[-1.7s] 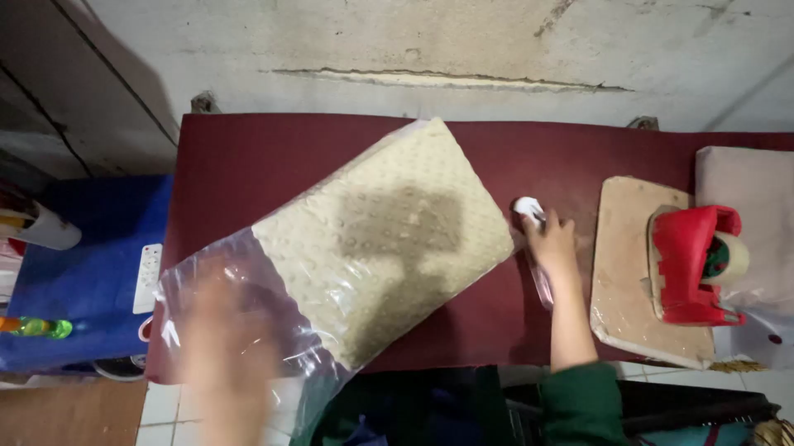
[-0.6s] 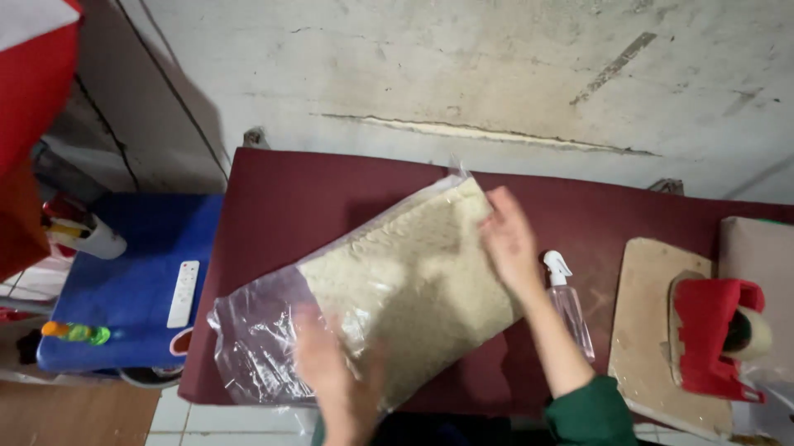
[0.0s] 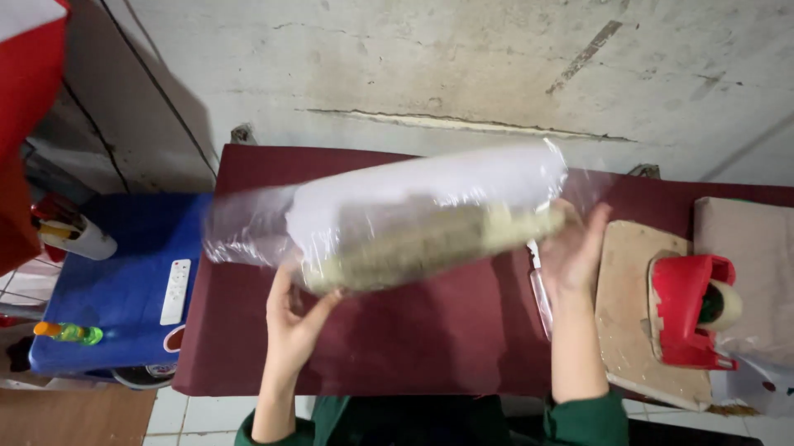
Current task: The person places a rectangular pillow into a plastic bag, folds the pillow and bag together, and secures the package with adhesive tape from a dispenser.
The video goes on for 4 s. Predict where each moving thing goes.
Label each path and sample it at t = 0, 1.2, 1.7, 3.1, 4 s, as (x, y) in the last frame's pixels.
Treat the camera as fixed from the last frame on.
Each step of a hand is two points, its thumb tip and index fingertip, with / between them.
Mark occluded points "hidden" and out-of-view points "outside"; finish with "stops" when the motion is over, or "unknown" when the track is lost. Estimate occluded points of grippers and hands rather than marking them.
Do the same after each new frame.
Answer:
cream and lavender pillow in clear plastic bag: (416, 217) (398, 287) (386, 305) (367, 273) (406, 244)
left hand: (339, 291)/(312, 250) (381, 310)/(349, 264) (263, 341)/(273, 348) (343, 317)/(294, 308) (309, 388)/(300, 356)
right hand: (599, 214)/(544, 200) (419, 254)/(438, 214) (487, 329)/(515, 304) (482, 259)/(468, 232) (508, 367)/(502, 336)

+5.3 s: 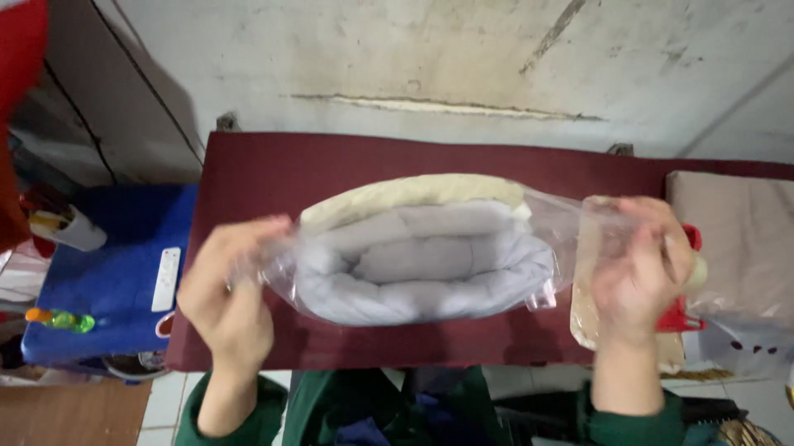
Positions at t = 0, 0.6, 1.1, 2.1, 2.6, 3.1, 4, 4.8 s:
cream and lavender pillow in clear plastic bag: (422, 251) (405, 276) (413, 265) (400, 257) (417, 263) (468, 303) (483, 305) (456, 284)
left hand: (254, 246)/(277, 233) (276, 228)/(262, 208) (391, 239)/(383, 191) (372, 245)/(361, 199) (386, 256)/(377, 202) (458, 292)/(472, 236) (458, 274)/(436, 209) (339, 199)/(349, 194)
right hand: (646, 228)/(619, 219) (525, 225)/(515, 220) (538, 223)/(529, 204) (401, 282)/(431, 198) (452, 245)/(479, 192) (524, 321)/(572, 281) (551, 310)/(583, 264) (601, 268)/(595, 262)

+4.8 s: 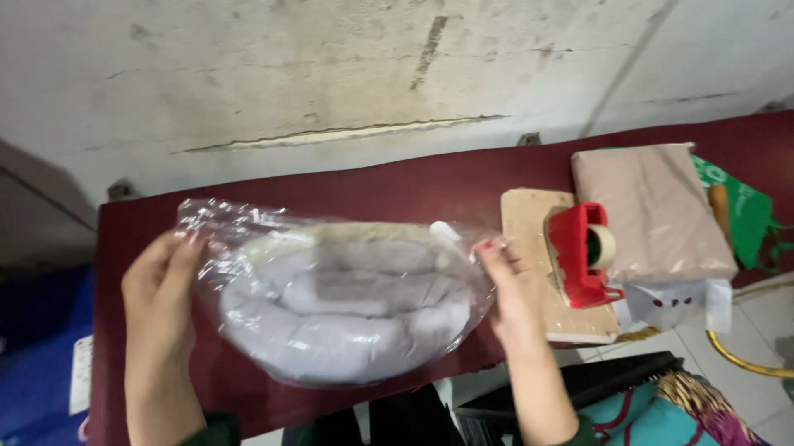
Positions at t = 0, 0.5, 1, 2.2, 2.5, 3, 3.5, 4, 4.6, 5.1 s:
cream and lavender pillow in clear plastic bag: (347, 301) (337, 167) (326, 290) (335, 286) (339, 282) (337, 279) (352, 336) (360, 360) (367, 358) (363, 363)
left hand: (197, 244)/(211, 236) (102, 91)/(133, 100) (194, 363)/(206, 363) (239, 437)/(244, 430) (227, 407)/(244, 405) (225, 383)/(243, 380) (159, 396)/(190, 387) (170, 330)/(195, 329) (207, 393)/(216, 341) (195, 390)/(205, 372)
right hand: (488, 251)/(484, 245) (530, 90)/(508, 92) (525, 317)/(513, 322) (449, 402)/(444, 391) (464, 369)/(455, 368) (459, 361)/(455, 345) (567, 316)/(552, 320) (508, 272)/(517, 259) (509, 300)/(493, 275) (515, 297)/(501, 284)

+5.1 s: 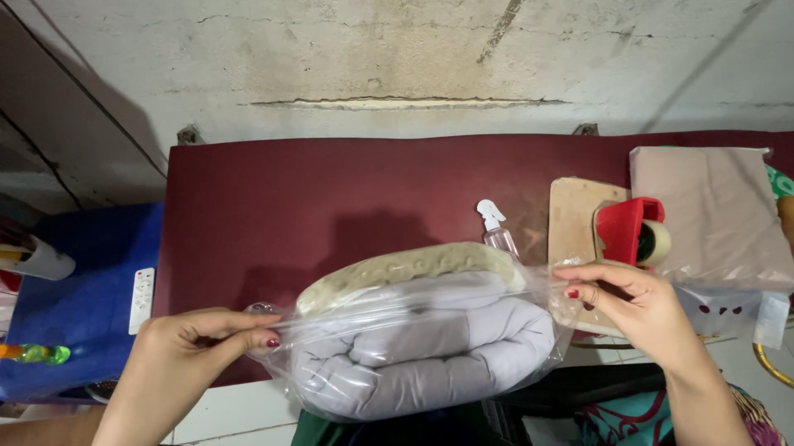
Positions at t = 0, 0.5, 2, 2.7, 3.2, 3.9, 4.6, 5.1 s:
cream and lavender pillow in clear plastic bag: (422, 332) (419, 325) (430, 323) (422, 327) (422, 321) (407, 272) (370, 311) (355, 318)
left hand: (266, 333)/(273, 318) (252, 332)/(263, 324) (348, 302)/(357, 278) (338, 320)/(357, 304) (350, 339)/(354, 320) (346, 184)/(343, 186) (334, 224)/(314, 194) (399, 324)/(325, 270)
right hand: (581, 289)/(566, 274) (581, 291)/(571, 284) (531, 280)/(519, 271) (532, 292)/(517, 282) (527, 306)/(521, 290) (537, 260)/(528, 257) (449, 365)/(460, 379) (433, 393)/(440, 402)

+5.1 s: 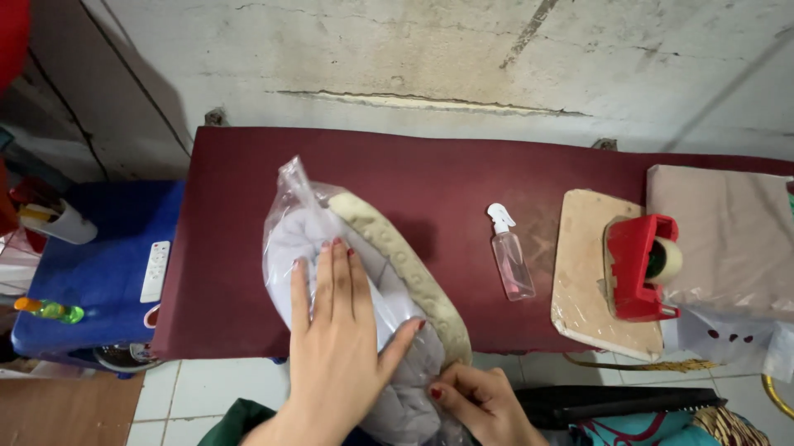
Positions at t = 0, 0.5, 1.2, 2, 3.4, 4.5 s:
cream and lavender pillow in clear plastic bag: (370, 310) (373, 310) (382, 296) (372, 300) (357, 299) (356, 302)
red tape dispenser: (641, 266) (641, 266) (641, 266) (641, 266) (641, 266) (620, 288)
left hand: (414, 317)/(346, 258) (394, 258)/(361, 211) (438, 231)/(368, 167) (371, 257)/(374, 166) (381, 346)/(343, 217) (381, 353)/(341, 219)
right hand: (439, 391)/(444, 401) (419, 402)/(424, 410) (424, 387)/(430, 398) (413, 385)/(420, 398) (499, 394)/(493, 391) (644, 323)/(634, 321)

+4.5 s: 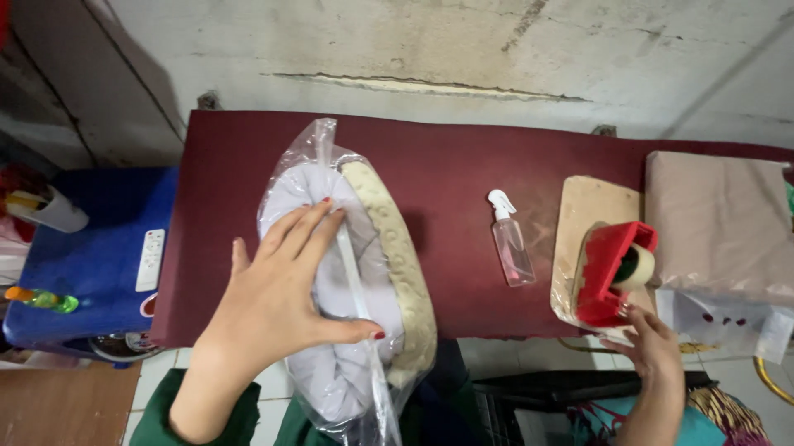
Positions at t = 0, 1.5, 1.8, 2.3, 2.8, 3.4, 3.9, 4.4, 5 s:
cream and lavender pillow in clear plastic bag: (350, 287) (355, 288) (353, 290) (358, 288) (362, 290) (363, 221) (365, 232) (342, 240) (325, 237)
red tape dispenser: (614, 273) (595, 283) stops
strip of clear adhesive tape: hidden (516, 260) (358, 227) (352, 224) hidden hidden hidden hidden hidden
left hand: (376, 338)/(334, 203) (392, 336)/(346, 207) (391, 337)/(341, 209) (396, 333)/(347, 204) (397, 317)/(352, 210) (382, 209)/(352, 147) (335, 148)/(341, 130) (314, 115)/(319, 107) (290, 99)/(291, 101)
right hand: (637, 308)/(627, 306) (531, 272)/(519, 245) (382, 269)/(342, 160) (380, 263)/(335, 174) (477, 320)/(450, 246) (405, 386)/(412, 349) (467, 296)/(462, 286) (404, 357)/(410, 357) (394, 355)/(419, 301)

